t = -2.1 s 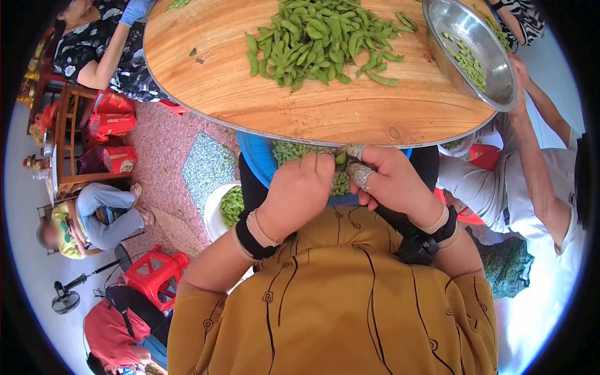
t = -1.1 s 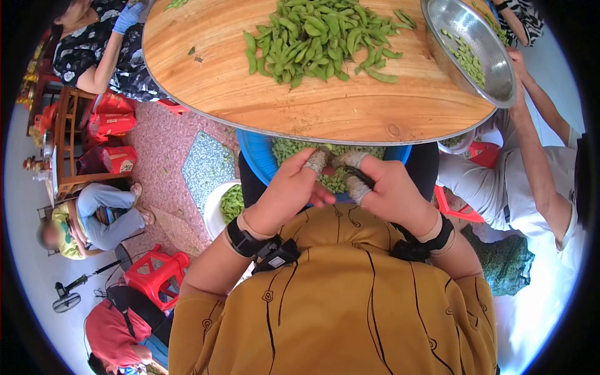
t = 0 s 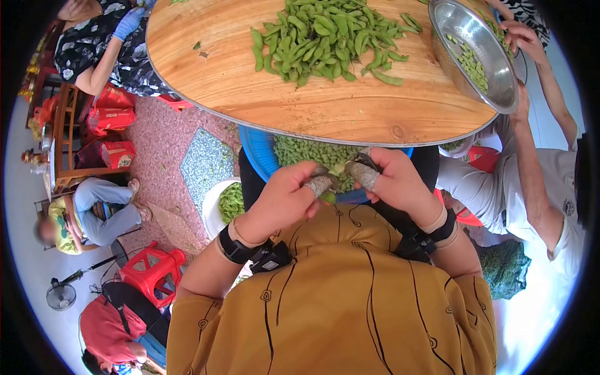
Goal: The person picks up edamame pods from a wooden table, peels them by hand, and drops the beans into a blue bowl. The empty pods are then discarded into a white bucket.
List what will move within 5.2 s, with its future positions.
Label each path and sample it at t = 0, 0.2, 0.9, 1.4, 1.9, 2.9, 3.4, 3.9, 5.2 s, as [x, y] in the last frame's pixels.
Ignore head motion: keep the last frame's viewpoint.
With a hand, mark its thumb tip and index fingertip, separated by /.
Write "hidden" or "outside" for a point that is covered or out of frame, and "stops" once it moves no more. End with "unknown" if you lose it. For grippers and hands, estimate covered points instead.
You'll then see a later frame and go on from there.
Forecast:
green edamame pod: [333, 183] [328, 191] [247, 201] hidden hidden hidden hidden hidden hidden
green edamame pod: [387, 79] [387, 79] [387, 79] [382, 109] [370, 164] [364, 147] [357, 139] [362, 159] [360, 196]
small black peeling tool: [366, 162] [363, 177] [391, 138] [406, 111] [401, 150] [380, 147] [387, 145] [381, 157] [379, 174]
left hand: [327, 186]/[332, 190] [318, 181]/[319, 185] [247, 215]/[243, 198] [323, 169]/[329, 149] [344, 165]/[364, 154] [343, 162]/[351, 158] [341, 158]/[352, 162] [346, 173]/[359, 173] [345, 207]/[349, 209]
right hand: [353, 173]/[356, 178] [356, 180]/[363, 173] [377, 146]/[383, 138] [393, 120]/[397, 110] [382, 164]/[380, 150] [382, 156]/[360, 145] [389, 161]/[369, 139] [385, 167]/[362, 154] [368, 189]/[367, 185]

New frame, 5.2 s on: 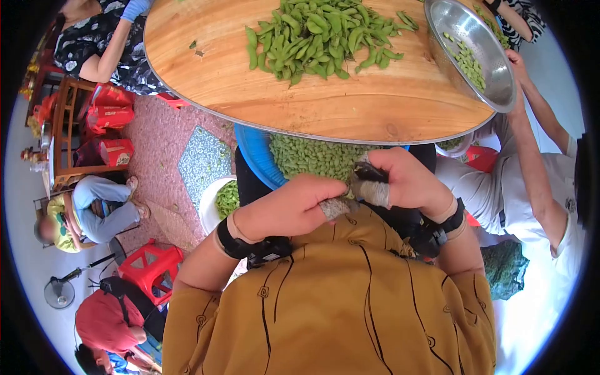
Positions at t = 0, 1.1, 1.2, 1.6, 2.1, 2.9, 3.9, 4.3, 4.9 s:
green edamame pod: [351, 194] [333, 173] [332, 174] [326, 176] [346, 212] [316, 164] hidden hidden hidden
green edamame pod: [393, 55] [393, 55] [393, 55] [393, 55] [393, 55] [393, 55] [397, 55] [350, 112] [340, 127]
small black peeling tool: [370, 172] [364, 151] [360, 155] [352, 193] [355, 172] [351, 173] [407, 59] [382, 130] [368, 142]
left hand: [336, 205]/[340, 207] [335, 186]/[342, 188] [336, 186]/[338, 188] [319, 161]/[329, 171] [318, 201]/[335, 203] [303, 182]/[318, 168] [264, 195]/[266, 177] [343, 138]/[354, 134] [334, 146]/[343, 137]
right hand: [360, 187]/[359, 183] [345, 165]/[342, 169] [342, 168]/[341, 170] [341, 196]/[343, 180] [340, 191]/[346, 176] [348, 182]/[350, 170] [409, 65]/[413, 58] [361, 137]/[367, 125] [372, 163]/[356, 144]

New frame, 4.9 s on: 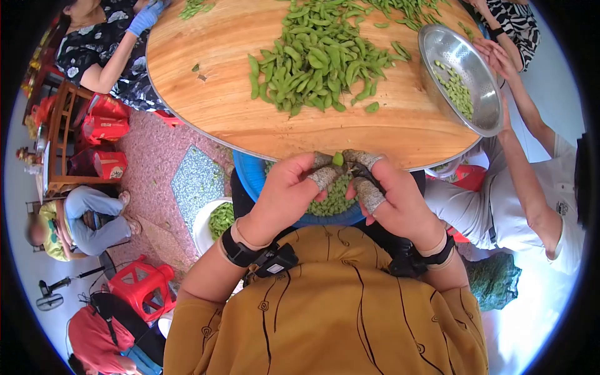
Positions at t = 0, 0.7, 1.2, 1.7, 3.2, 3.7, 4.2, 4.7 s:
green edamame pod: [338, 160] [340, 176] [337, 183] [332, 181] [321, 191] [325, 206] [326, 195] [321, 190]
small black peeling tool: [363, 173] [356, 177] [354, 179] [353, 185] [347, 184] [347, 197] [350, 186] [350, 180]
left hand: [332, 177]/[340, 168] [326, 190]/[331, 180] [317, 198]/[321, 182] [317, 188]/[323, 185] [296, 205]/[313, 201] [303, 209]/[314, 206] [313, 202]/[321, 202] [321, 200]/[330, 196]
right hand: [367, 193]/[352, 175] [361, 188]/[340, 172] [354, 192]/[337, 182] [358, 202]/[338, 190] [351, 196]/[348, 182] [341, 211]/[339, 202] [338, 202]/[336, 198] [337, 191]/[335, 193]

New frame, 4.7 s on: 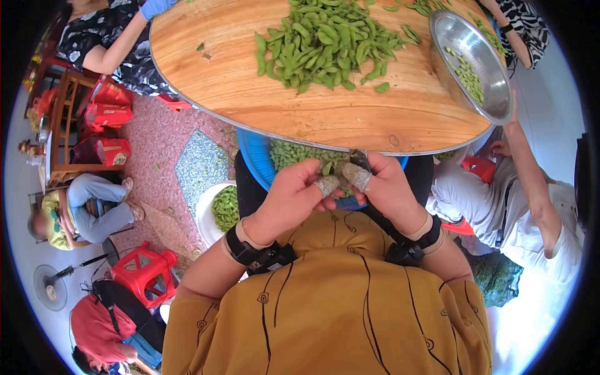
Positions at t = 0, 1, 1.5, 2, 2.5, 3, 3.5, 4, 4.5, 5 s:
green edamame pod: [330, 169] [259, 195] hidden hidden hidden hidden hidden hidden hidden hidden
short green edamame pod: [382, 87] [382, 87] [382, 99] [359, 152] [354, 155] [343, 162] [350, 177] [351, 169] hidden hidden
small black peeling tool: [360, 160] [368, 177] [399, 95] [391, 156] [377, 160] [370, 173] [372, 162] [366, 164] [378, 96] [376, 107]
left hand: [329, 180]/[339, 176] [259, 207]/[265, 187] [292, 193]/[299, 170] [346, 172]/[363, 176] [332, 158]/[341, 158] [326, 160]/[338, 165] [332, 171]/[344, 178] [347, 175]/[345, 182] [358, 139]/[354, 128] [348, 163]/[356, 151]
right hand: [346, 172]/[343, 174] [353, 189]/[360, 179] [388, 102]/[400, 98] [376, 178]/[374, 155] [379, 177]/[358, 146] [360, 182]/[352, 158] [358, 179]/[353, 173] [364, 170]/[370, 163] [380, 108]/[380, 95] [377, 114]/[374, 99]

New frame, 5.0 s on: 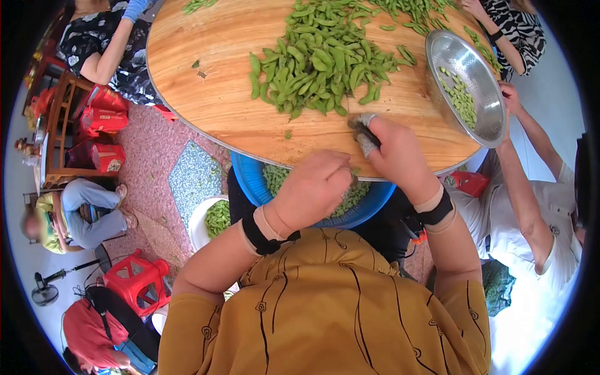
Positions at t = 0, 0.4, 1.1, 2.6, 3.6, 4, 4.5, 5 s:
small green pod scrap: [288, 134] [304, 129] hidden hidden hidden hidden hidden hidden
green edamame pod: hidden hidden hidden [354, 165] [340, 183] [327, 181] [330, 206] [328, 213]
small black peeling tool: [367, 134] [373, 140] [412, 170] [385, 154] [353, 188] [346, 189] [350, 196] [346, 207]
left hand: [339, 189]/[346, 179] [292, 153]/[295, 136] [178, 184]/[174, 179] [335, 178]/[347, 162] [327, 192]/[334, 206] [309, 194]/[313, 184] [311, 215]/[327, 217] [303, 212]/[313, 216]
right hand: [368, 141]/[366, 125] [365, 150]/[362, 132] [415, 178]/[419, 165] [378, 176]/[371, 169] [358, 199]/[335, 188] [349, 204]/[329, 192] [346, 208]/[354, 194] [343, 218]/[351, 207]

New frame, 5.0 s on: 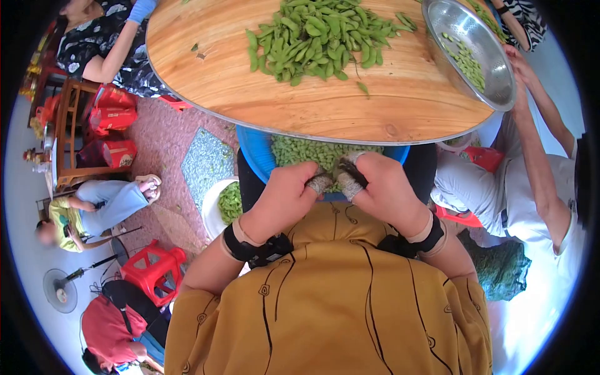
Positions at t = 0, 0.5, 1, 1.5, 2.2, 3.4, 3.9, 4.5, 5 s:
green edamame pod: [334, 180] [337, 189] [233, 185] hidden hidden hidden hidden hidden hidden
small thin edamame pod: [363, 87] [363, 87] [360, 91] [345, 136] [338, 146] [322, 177] [231, 188] hidden hidden
green edamame pod: [379, 57] [379, 57] [379, 57] [379, 57] [379, 57] [379, 57] [382, 71] [386, 89] [340, 152]
small black peeling tool: [352, 172] [357, 176] [374, 87] [373, 128] [360, 151] [337, 166] [384, 51] [404, 82] [372, 129]
left hand: [308, 181]/[319, 184] [324, 204]/[332, 206] [248, 209]/[239, 202] [340, 149]/[348, 158] [321, 156]/[327, 152] [318, 175]/[321, 183] [234, 199]/[226, 194] [309, 172]/[303, 161] [331, 146]/[344, 154]
right hand: [350, 185]/[357, 172] [347, 191]/[348, 186] [368, 92]/[378, 89] [356, 137]/[351, 136] [358, 166]/[341, 145] [335, 181]/[339, 171] [375, 59]/[390, 55] [385, 93]/[391, 85] [354, 151]/[354, 131]

